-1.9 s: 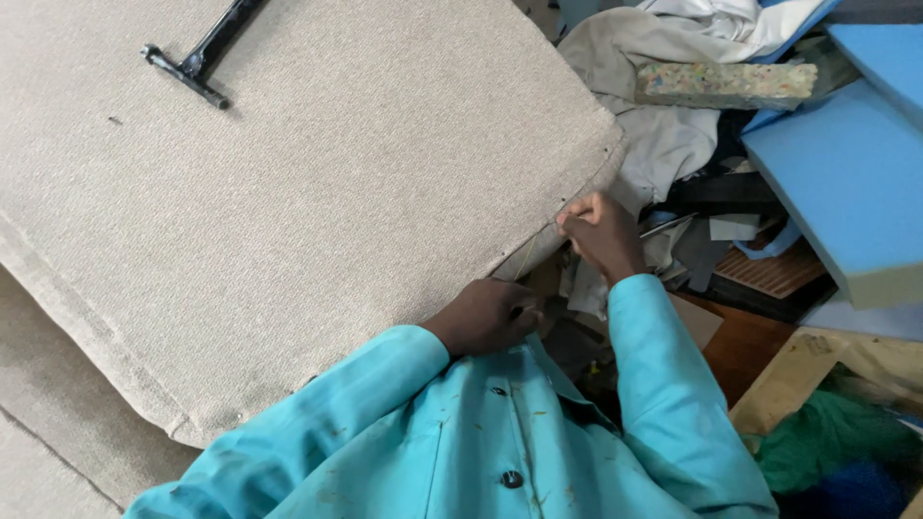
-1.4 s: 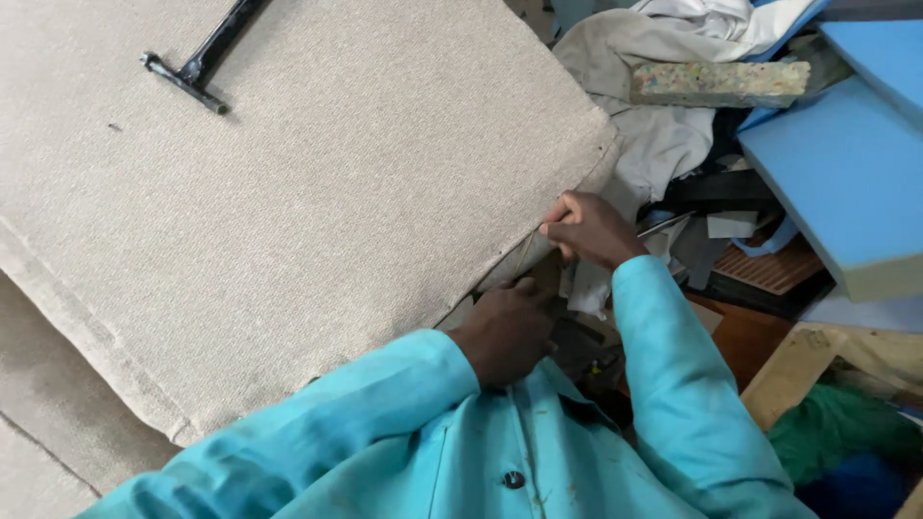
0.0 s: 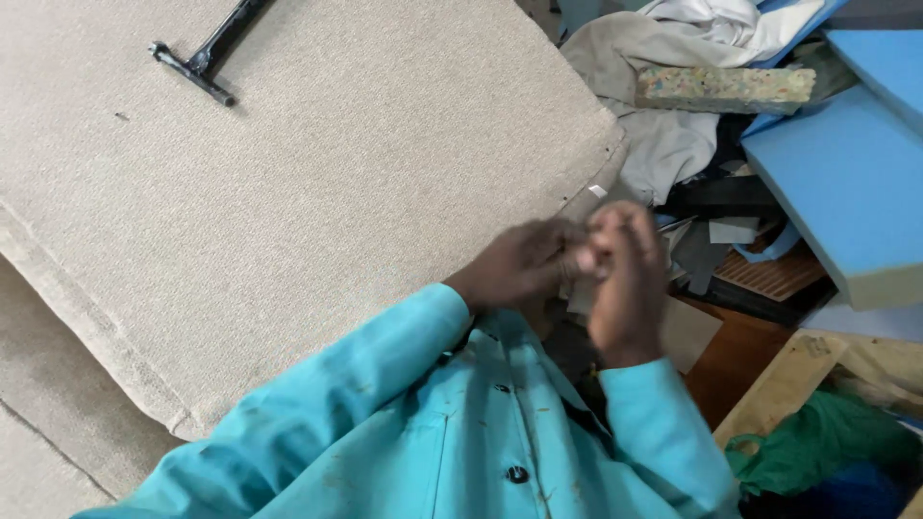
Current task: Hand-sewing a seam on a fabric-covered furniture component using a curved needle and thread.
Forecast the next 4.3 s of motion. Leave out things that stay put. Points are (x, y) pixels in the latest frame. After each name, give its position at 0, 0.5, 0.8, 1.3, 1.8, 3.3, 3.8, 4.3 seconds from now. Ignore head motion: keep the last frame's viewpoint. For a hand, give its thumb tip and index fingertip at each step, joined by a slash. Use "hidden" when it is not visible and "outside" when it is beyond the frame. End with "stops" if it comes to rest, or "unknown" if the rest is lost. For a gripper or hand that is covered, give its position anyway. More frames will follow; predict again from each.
curved needle with yellow thread: (594, 195) (650, 268) (590, 232) (562, 224) (554, 228) (550, 224) (536, 230) (492, 227)
left hand: (589, 259)/(582, 252) (454, 198)/(445, 224) (470, 260)/(465, 267) (502, 271)/(493, 299) (511, 293)/(492, 315) (520, 325)/(500, 310) (513, 253)/(513, 248) (532, 247)/(523, 234)
right hand: (610, 216)/(599, 215) (669, 272)/(662, 271) (606, 242)/(608, 233) (574, 222)/(569, 219) (561, 225)/(556, 223) (564, 210)/(562, 220) (536, 221)/(544, 225) (534, 236)/(521, 235)

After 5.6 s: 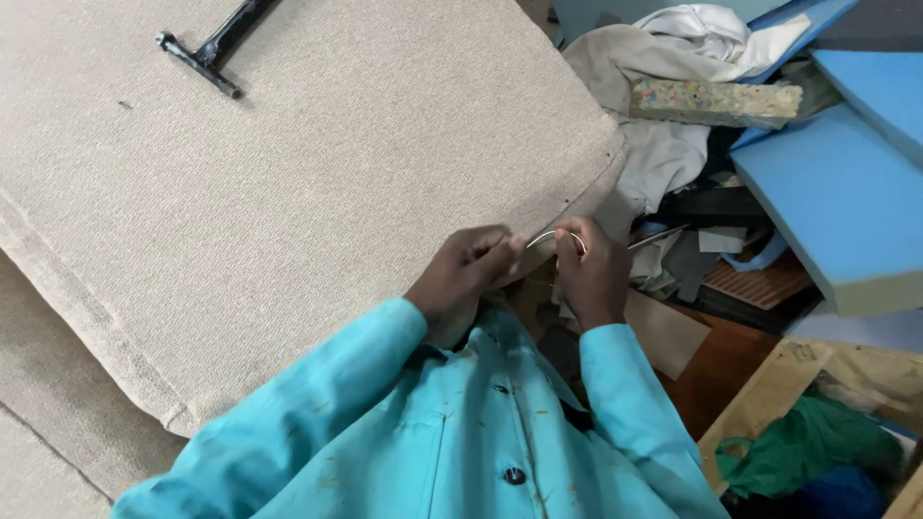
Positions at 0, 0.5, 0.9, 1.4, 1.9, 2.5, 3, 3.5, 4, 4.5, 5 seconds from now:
curved needle with yellow thread: (554, 234) (550, 235) (541, 240) (548, 233) (522, 248) (526, 247) (494, 237) (678, 186) (682, 231) (569, 236) (554, 242)
left hand: (521, 242)/(517, 276) (511, 292)/(502, 316) (526, 316)/(519, 321) (524, 325)/(522, 323) (542, 337)/(527, 328) (505, 269)/(502, 260) (499, 263)/(491, 257) (562, 305)/(546, 287) (488, 240)/(479, 237) (521, 205)/(528, 218) (474, 259)/(470, 275)
right hand: (558, 232)/(558, 227) (562, 232)/(557, 231) (545, 239)/(549, 238) (551, 238)/(555, 233) (524, 246)/(530, 241) (538, 234)/(543, 242) (507, 258)/(500, 268) (689, 193)/(670, 204) (698, 248)/(691, 232) (562, 233)/(564, 205) (544, 249)/(554, 220)

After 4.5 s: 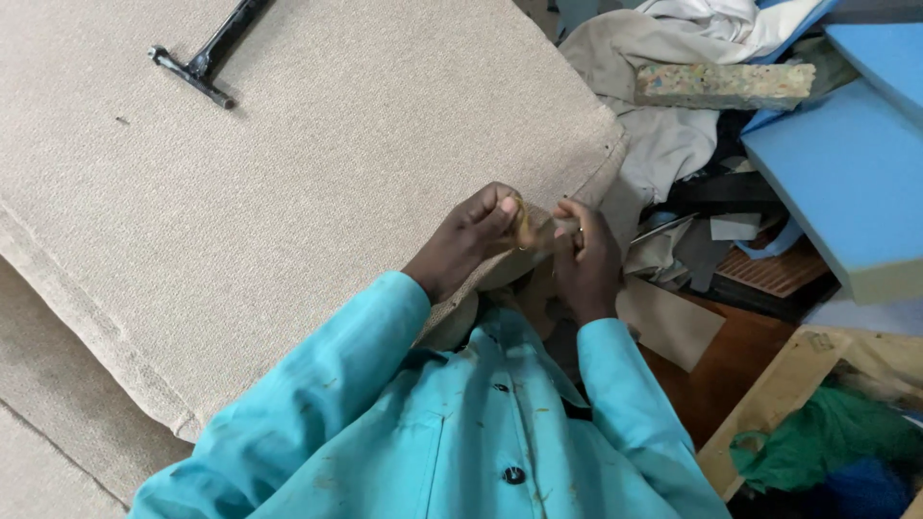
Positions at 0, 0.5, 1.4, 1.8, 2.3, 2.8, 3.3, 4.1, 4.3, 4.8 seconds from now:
black metal hammer: (228, 40) (228, 40) (228, 40) (233, 22) (288, 57) (483, 275) (638, 169) (455, 121) (450, 163) (652, 44)
curved needle with yellow thread: (568, 232) (553, 239) (408, 197) (380, 249) (382, 234) stops
left hand: (515, 203)/(523, 216) (470, 260)/(468, 276) (332, 207)/(325, 219) (249, 69)/(205, 31) (290, 105)/(279, 85) (466, 264)/(463, 263) (499, 287)/(472, 225) (526, 275)/(483, 208) (508, 263)/(482, 213) (521, 275)/(481, 208)
right hand: (561, 229)/(562, 200) (543, 246)/(552, 216) (422, 189)/(422, 183) (380, 230)/(378, 206) (473, 210)/(504, 153) (473, 277)/(480, 260) (655, 172)/(608, 182) (474, 124)/(466, 180) (466, 148)/(481, 209) (630, 81)/(614, 96)

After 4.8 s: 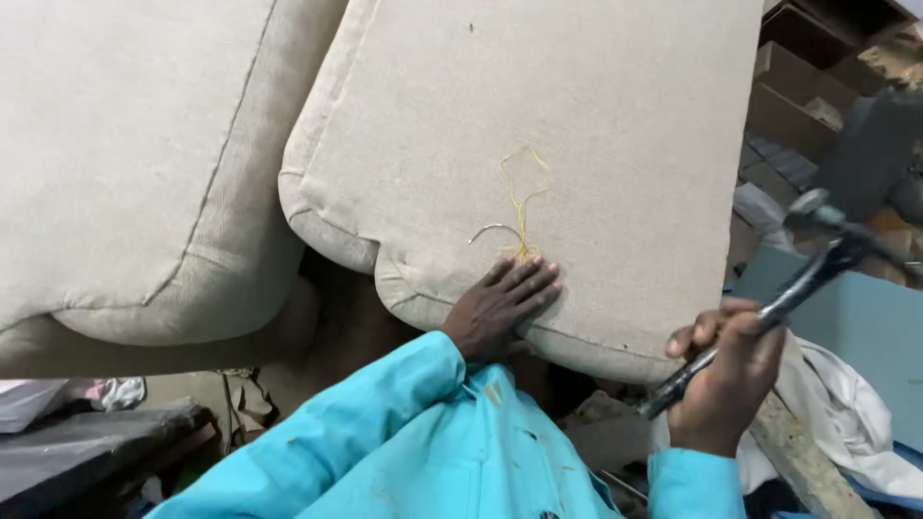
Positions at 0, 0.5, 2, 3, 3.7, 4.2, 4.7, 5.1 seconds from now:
black metal hammer: (782, 306) (722, 259) (809, 341) (833, 311) (802, 282) (758, 336) (622, 264) (604, 235)
left hand: (528, 357)/(562, 286) (535, 361)/(560, 289) (608, 353)/(612, 299) (597, 386)/(626, 304) (594, 381)/(623, 303) (590, 385)/(621, 306) (497, 265)/(490, 232) (479, 243)/(474, 239)
right hand: (745, 312)/(722, 316) (718, 279)/(659, 289) (768, 379)/(736, 386) (818, 327)/(754, 325) (787, 303)/(732, 317) (724, 367)/(716, 382) (617, 307)/(632, 292) (597, 277)/(614, 259)

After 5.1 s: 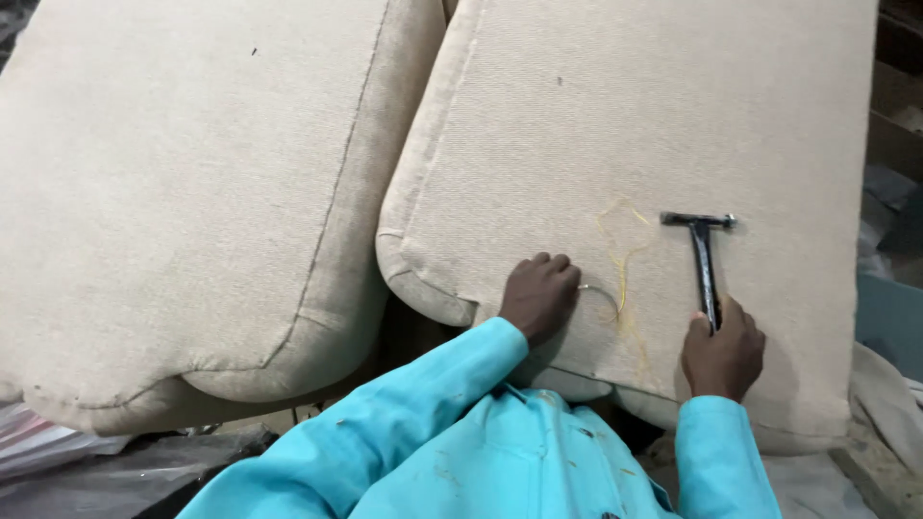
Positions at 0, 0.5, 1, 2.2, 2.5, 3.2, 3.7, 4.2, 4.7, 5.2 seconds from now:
curved needle with yellow thread: (598, 291) (583, 277) (573, 290) (656, 317) (655, 327) (694, 363) outside (694, 424) (706, 402) (694, 396)
left hand: (577, 291)/(570, 287) (575, 280)/(566, 275) (568, 292)/(564, 290) (617, 391)/(627, 393) (615, 408)/(612, 405) (597, 393)/(589, 399) (575, 303)/(551, 307) (564, 418)/(548, 419) (596, 385)/(598, 369) (599, 385)/(603, 372)
right hand: (701, 320)/(719, 299) (579, 293)/(580, 274) (583, 304)/(569, 303) (663, 336)/(650, 324) (668, 350)/(655, 337) (711, 388)/(697, 369) outside (701, 427)/(707, 427) (708, 413)/(712, 405) (695, 400)/(693, 393)

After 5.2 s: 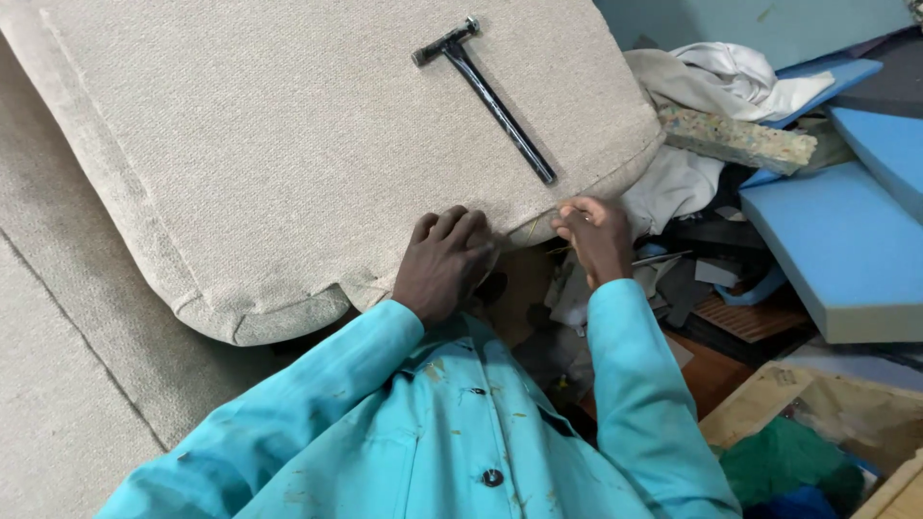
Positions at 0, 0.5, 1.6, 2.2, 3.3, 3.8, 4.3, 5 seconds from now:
curved needle with yellow thread: (560, 211) (552, 208) (547, 212) (504, 255) (563, 233) (559, 216) (551, 218) (537, 223)
left hand: (491, 263)/(487, 250) (516, 230)/(500, 218) (507, 249)/(511, 228) (494, 266)/(496, 265) (464, 292)/(437, 297) (484, 307)/(453, 306) (520, 342)/(505, 316) (494, 250)/(497, 235)
right hand: (565, 210)/(561, 204) (559, 207)/(559, 203) (557, 209)/(561, 206) (497, 272)/(494, 264) (570, 234)/(572, 229) (567, 221)/(562, 214) (550, 220)/(556, 219) (546, 224)/(551, 216)

